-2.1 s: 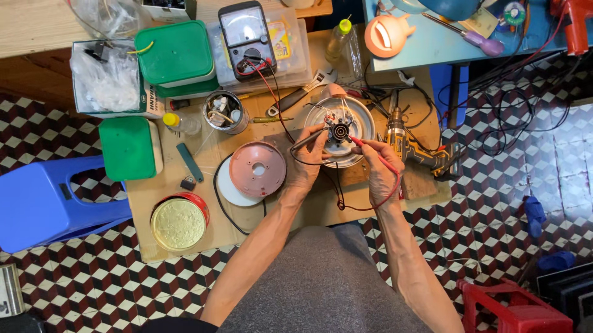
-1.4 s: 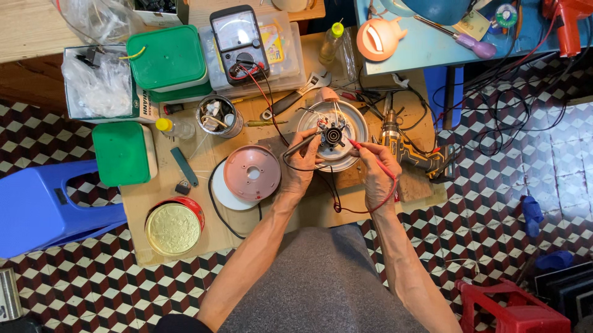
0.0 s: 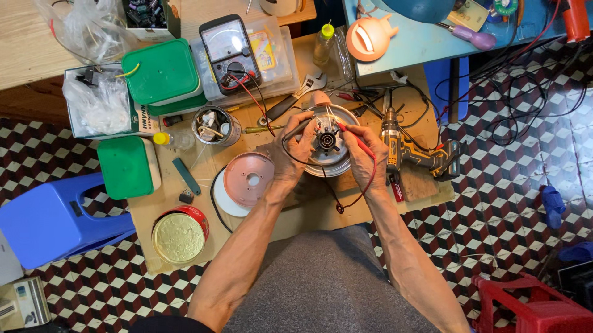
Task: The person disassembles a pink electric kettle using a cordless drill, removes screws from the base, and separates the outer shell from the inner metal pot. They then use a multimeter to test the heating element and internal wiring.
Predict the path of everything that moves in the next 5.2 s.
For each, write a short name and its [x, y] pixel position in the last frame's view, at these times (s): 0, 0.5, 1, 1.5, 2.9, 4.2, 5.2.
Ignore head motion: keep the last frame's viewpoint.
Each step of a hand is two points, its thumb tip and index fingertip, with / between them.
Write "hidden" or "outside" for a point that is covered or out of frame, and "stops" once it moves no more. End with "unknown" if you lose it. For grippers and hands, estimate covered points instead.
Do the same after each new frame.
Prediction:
black multimeter probe: [297, 130] [287, 136] [290, 129] [294, 127] [293, 133] [297, 150] [341, 163]
red multimeter probe: [359, 143] [358, 142] [357, 140] [356, 141] [360, 148] [357, 160] [366, 160]
left hand: [312, 123]/[311, 114] [307, 128]/[306, 124] [310, 123]/[309, 119] [311, 123]/[308, 120] [311, 130]/[311, 124] [317, 147]/[316, 141] [329, 152]/[333, 134]
right hand: [346, 134]/[346, 127] [347, 135]/[346, 127] [346, 134]/[345, 126] [347, 135]/[345, 128] [346, 140]/[345, 132] [353, 153]/[349, 150] [360, 142]/[343, 140]

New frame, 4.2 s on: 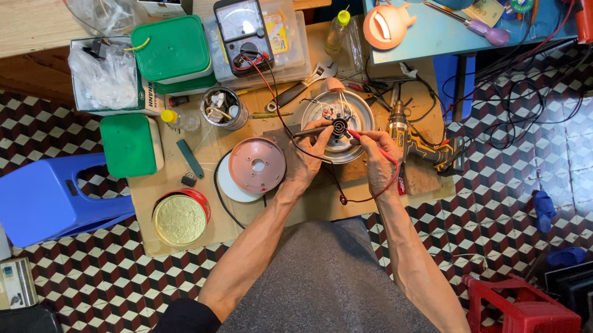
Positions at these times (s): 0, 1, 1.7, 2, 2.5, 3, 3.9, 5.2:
black multimeter probe: [309, 131] [355, 145] [367, 92] [369, 85] hidden hidden [284, 126] [309, 117]
red multimeter probe: [369, 144] [380, 142] [381, 114] [374, 106] [365, 99] [348, 119] [406, 108] [412, 108]
left hand: [331, 129]/[329, 124] [342, 134]/[348, 116] [295, 69]/[301, 76] [317, 77]/[323, 90] [312, 74]/[313, 84] [278, 79]/[282, 82] [304, 123]/[304, 130] [330, 115]/[332, 109]
right hand: [365, 137]/[361, 134] [375, 124]/[357, 122] [374, 109]/[375, 96] [368, 105]/[373, 90] [354, 112]/[362, 85] [344, 119]/[349, 101] [391, 106]/[388, 92] [410, 119]/[419, 129]

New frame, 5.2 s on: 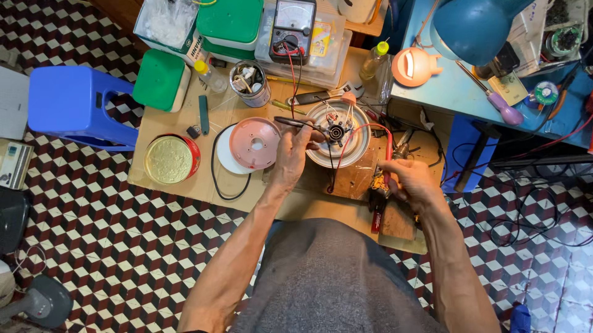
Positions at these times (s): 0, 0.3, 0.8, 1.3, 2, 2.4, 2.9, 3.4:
black multimeter probe: [291, 122] [293, 117] [293, 131] stops
red multimeter probe: [388, 153] [420, 149] [382, 141] [378, 138] stops
left hand: [308, 127]/[314, 124] [305, 133]/[293, 142] [310, 128]/[310, 130] [309, 132]/[305, 131] stops
right hand: [383, 161]/[388, 173] [426, 147]/[421, 151] [364, 134]/[363, 129] [361, 133]/[362, 131] [358, 133]/[359, 130] [358, 134]/[359, 131] [354, 133]/[355, 130] [359, 131]/[360, 129]

